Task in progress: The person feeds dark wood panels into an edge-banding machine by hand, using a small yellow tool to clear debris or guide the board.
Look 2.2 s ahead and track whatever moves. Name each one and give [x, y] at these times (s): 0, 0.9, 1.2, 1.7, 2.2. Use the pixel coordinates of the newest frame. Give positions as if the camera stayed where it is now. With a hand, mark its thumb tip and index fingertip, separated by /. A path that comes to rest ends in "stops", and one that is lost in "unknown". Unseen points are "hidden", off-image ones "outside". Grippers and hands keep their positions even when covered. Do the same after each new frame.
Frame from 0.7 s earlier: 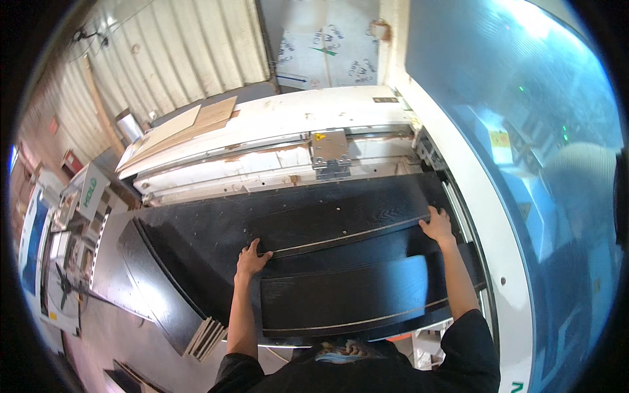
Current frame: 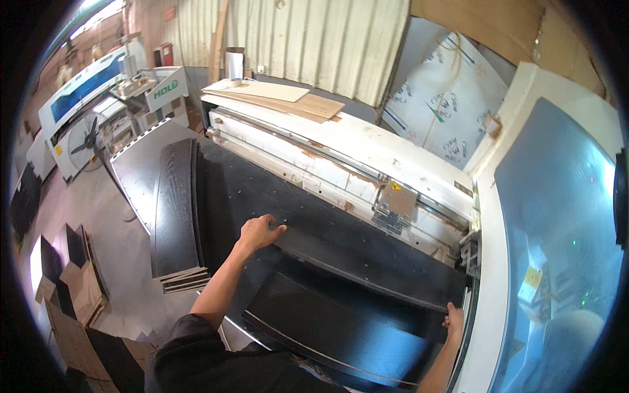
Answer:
long dark wood-grain panel: [360, 256] [216, 234] [176, 216] [173, 204] [165, 206]
left hand: [283, 228]/[268, 220] [187, 234]/[171, 216] [169, 237]/[153, 227] [163, 218]/[151, 208] [154, 223]/[144, 212]
right hand: [448, 301]/[445, 309] [280, 316]/[277, 314] [265, 336]/[262, 326] [302, 333]/[299, 327] [342, 342]/[346, 333]

